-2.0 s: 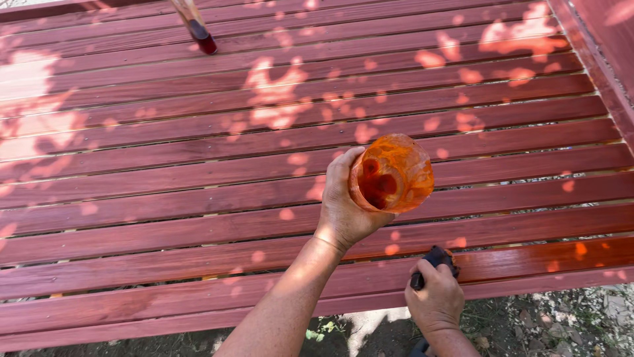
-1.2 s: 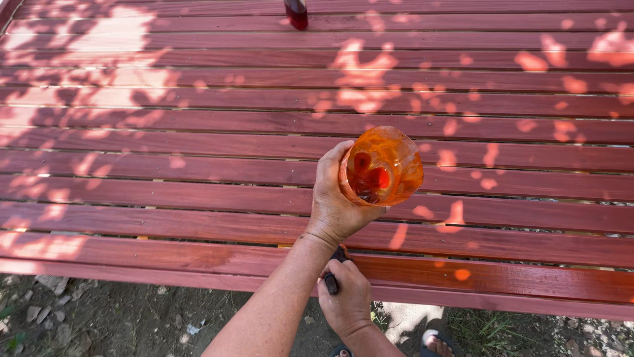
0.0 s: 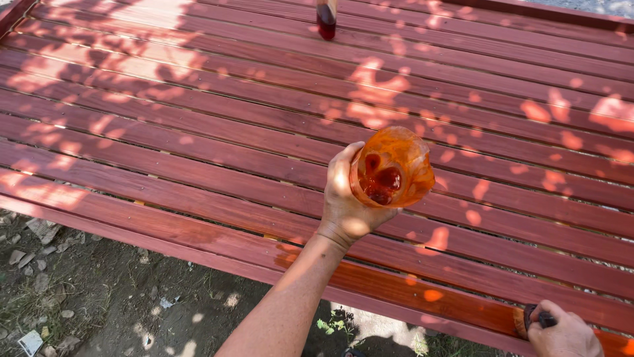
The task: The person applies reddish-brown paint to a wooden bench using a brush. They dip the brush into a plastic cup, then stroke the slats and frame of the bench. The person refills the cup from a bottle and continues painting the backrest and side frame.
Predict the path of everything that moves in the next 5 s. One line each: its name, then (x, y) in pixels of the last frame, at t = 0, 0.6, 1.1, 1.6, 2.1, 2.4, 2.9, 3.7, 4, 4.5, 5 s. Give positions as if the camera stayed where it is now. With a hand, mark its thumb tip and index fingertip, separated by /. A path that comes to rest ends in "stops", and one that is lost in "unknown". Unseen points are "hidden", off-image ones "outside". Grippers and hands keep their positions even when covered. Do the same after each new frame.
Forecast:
orange-stained plastic cup: (391, 169) (214, 142) (91, 143) (78, 145) (118, 135) (98, 131) outside outside outside outside outside
dark-handled paintbrush: (537, 317) (289, 245) (166, 212) (181, 218) (289, 241) (273, 227) (147, 192) (0, 152) outside outside outside
left hand: (401, 204)/(362, 148) (235, 176)/(179, 120) (120, 177)/(48, 130) (113, 173)/(32, 138) (156, 157)/(76, 133) (140, 150)/(59, 131) (31, 145)/outside outside outside outside outside
right hand: (529, 315)/(530, 309) (284, 250)/(286, 246) (158, 217)/(157, 211) (190, 220)/(186, 218) (300, 241)/(297, 239) (284, 230)/(279, 229) (155, 191)/(150, 187) (5, 153)/outside outside outside outside

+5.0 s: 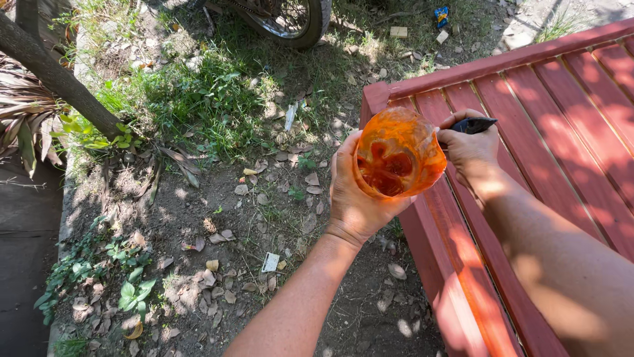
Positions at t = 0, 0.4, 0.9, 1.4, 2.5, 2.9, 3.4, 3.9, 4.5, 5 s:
orange-stained plastic cup: (398, 155) (454, 172) (602, 252) outside hidden hidden hidden hidden hidden hidden
dark-handled paintbrush: (459, 129) (496, 190) (511, 339) outside outside outside outside outside hidden hidden
left hand: (418, 194)/(361, 134) (466, 213)/(427, 144) (611, 312)/(548, 217) outside unknown
right hand: (432, 125)/(444, 120) (469, 190)/(475, 182) (512, 337)/(523, 329) outside outside outside outside outside unknown

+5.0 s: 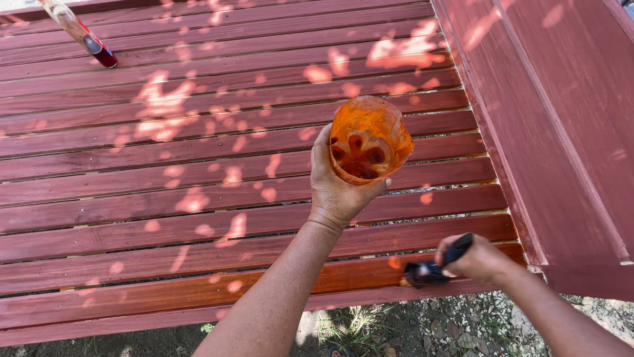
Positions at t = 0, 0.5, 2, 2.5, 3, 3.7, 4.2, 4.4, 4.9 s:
orange-stained plastic cup: (369, 141) (356, 145) (363, 147) (358, 150) (356, 152) (358, 144) (366, 154) (365, 156) (342, 170)
dark-handled paintbrush: (436, 265) (498, 257) (510, 259) (530, 260) (534, 249) (524, 256) (506, 255) (527, 249) (473, 258)
left hand: (390, 182)/(337, 126) (377, 185)/(325, 131) (382, 186)/(333, 132) (379, 188)/(329, 134) (376, 192)/(326, 138) (376, 185)/(325, 131) (382, 193)/(330, 135) (383, 195)/(333, 140) (359, 211)/(307, 151)
right hand: (443, 275)/(438, 265) (506, 260)/(493, 252) (520, 261)/(512, 266) (531, 266)/(528, 259) (519, 243)/(534, 238) (503, 237)/(517, 240) (508, 258)/(500, 257) (521, 249)/(515, 244) (477, 261)/(470, 263)

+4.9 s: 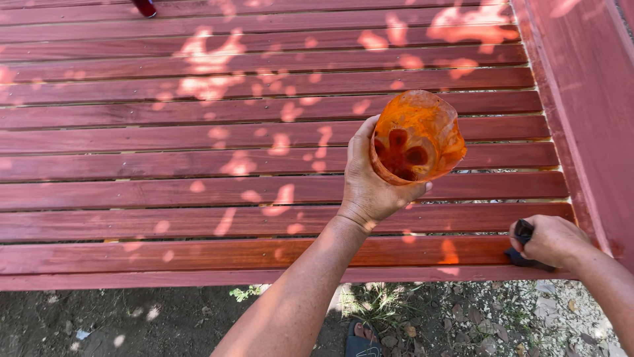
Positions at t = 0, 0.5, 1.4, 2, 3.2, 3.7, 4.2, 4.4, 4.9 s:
orange-stained plastic cup: (416, 139) (264, 146) (75, 157) (61, 157) (138, 147) (324, 176) (414, 197) (426, 201) (449, 209)
dark-handled paintbrush: (522, 246) (330, 244) (167, 247) (273, 246) (242, 248) (456, 252) (569, 201) (562, 213) (505, 225)
left hand: (429, 185)/(379, 116) (291, 191)/(226, 125) (115, 197)/(27, 144) (101, 193)/(14, 144) (175, 186)/(92, 135) (341, 216)/(291, 154) (423, 226)/(388, 165) (435, 230)/(408, 166) (449, 243)/(430, 173)
right hand: (526, 249)/(518, 250) (333, 254)/(329, 247) (157, 252)/(160, 245) (267, 253)/(270, 245) (245, 254)/(248, 249) (457, 261)/(460, 254) (573, 207)/(590, 204) (554, 214)/(567, 205) (492, 235)/(495, 216)

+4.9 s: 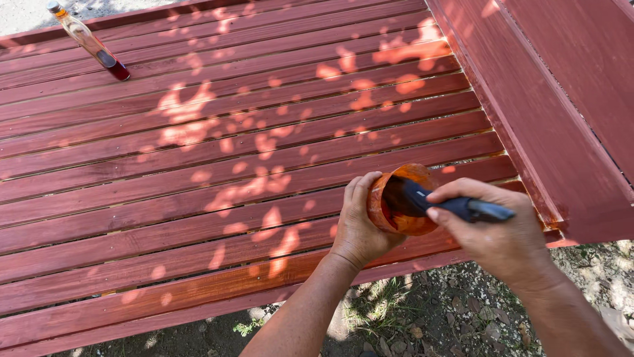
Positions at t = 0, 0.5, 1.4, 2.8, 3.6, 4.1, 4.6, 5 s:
orange-stained plastic cup: (401, 201) (422, 200) (447, 205) (411, 206) (321, 213) (282, 202) (216, 220) (124, 250)
dark-handled paintbrush: (442, 204) (522, 196) (470, 295) (464, 289) (392, 307) (436, 295) (337, 305) (243, 319)
left hand: (409, 232)/(379, 173) (430, 240)/(400, 175) (447, 244)/(423, 179) (410, 250)/(391, 179) (327, 256)/(298, 189) (294, 243)/(252, 184) (234, 254)/(182, 205) (149, 291)/(89, 234)
right hand: (434, 215)/(433, 198) (543, 206)/(546, 200) (477, 298)/(484, 299) (461, 290)/(471, 291) (397, 309)/(404, 308) (439, 290)/(448, 294) (339, 304)/(347, 305) (244, 324)/(251, 323)

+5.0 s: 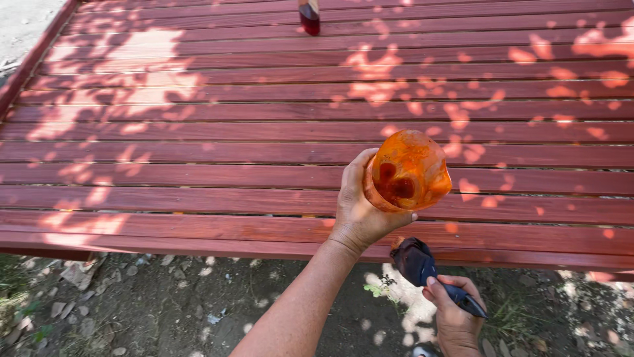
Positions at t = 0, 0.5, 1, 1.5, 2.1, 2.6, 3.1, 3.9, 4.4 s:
orange-stained plastic cup: (407, 173) (356, 174) (415, 166) (348, 160) (200, 163) (119, 178) (84, 169) outside outside
dark-handled paintbrush: (430, 275) (386, 270) (559, 275) (410, 265) (284, 250) (219, 249) (174, 246) (71, 247) outside
left hand: (419, 216)/(377, 152) (366, 215)/(327, 151) (425, 210)/(388, 147) (360, 201)/(319, 141) (218, 204)/(170, 147) (142, 211)/(87, 166) (106, 201)/(54, 161) outside outside
right hand: (432, 279)/(439, 280) (390, 272)/(397, 270) (574, 272)/(580, 277) (411, 266)/(418, 268) (286, 255)/(291, 255) (216, 249)/(222, 247) (168, 247)/(174, 244) (59, 247)/(65, 243) outside

